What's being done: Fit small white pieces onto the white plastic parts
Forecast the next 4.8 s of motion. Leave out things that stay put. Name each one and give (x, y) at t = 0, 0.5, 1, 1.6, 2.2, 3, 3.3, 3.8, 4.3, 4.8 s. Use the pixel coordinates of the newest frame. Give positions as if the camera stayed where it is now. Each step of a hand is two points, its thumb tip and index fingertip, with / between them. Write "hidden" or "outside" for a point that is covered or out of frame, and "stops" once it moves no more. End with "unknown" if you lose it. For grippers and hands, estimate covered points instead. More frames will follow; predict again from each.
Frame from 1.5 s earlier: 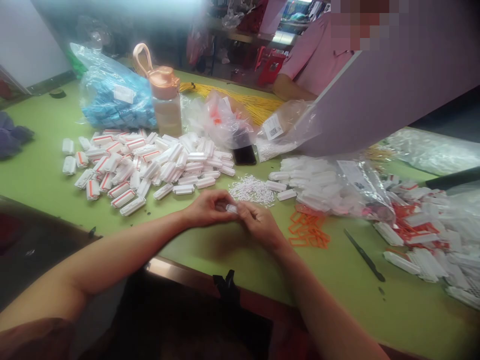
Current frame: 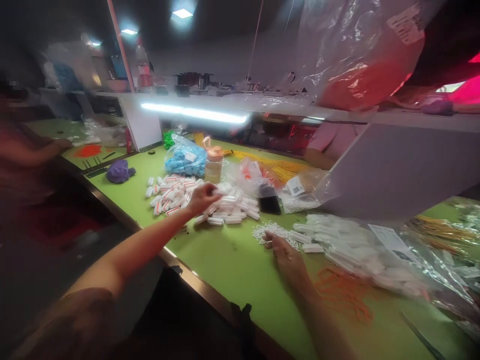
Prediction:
white plastic part: (217, 193) (203, 183) hidden hidden hidden hidden hidden hidden hidden hidden
white plastic part: (312, 248) (312, 248) (311, 250) (267, 240) (266, 236) (262, 234) (263, 242) stops
left hand: (223, 197)/(219, 194) (211, 182)/(211, 182) (265, 240)/(266, 237) (266, 246)/(265, 237) (263, 240)/(265, 229) (265, 241)/(266, 234) (266, 247)/(268, 241) (261, 246)/(263, 241) stops
right hand: (272, 237)/(263, 232) (271, 238)/(263, 236) (314, 253)/(310, 248) (265, 245)/(265, 237) (273, 246)/(273, 238) (263, 243)/(264, 239) (273, 245)/(272, 244) (292, 256)/(291, 258) (298, 258)/(295, 260) (291, 256)/(291, 260)

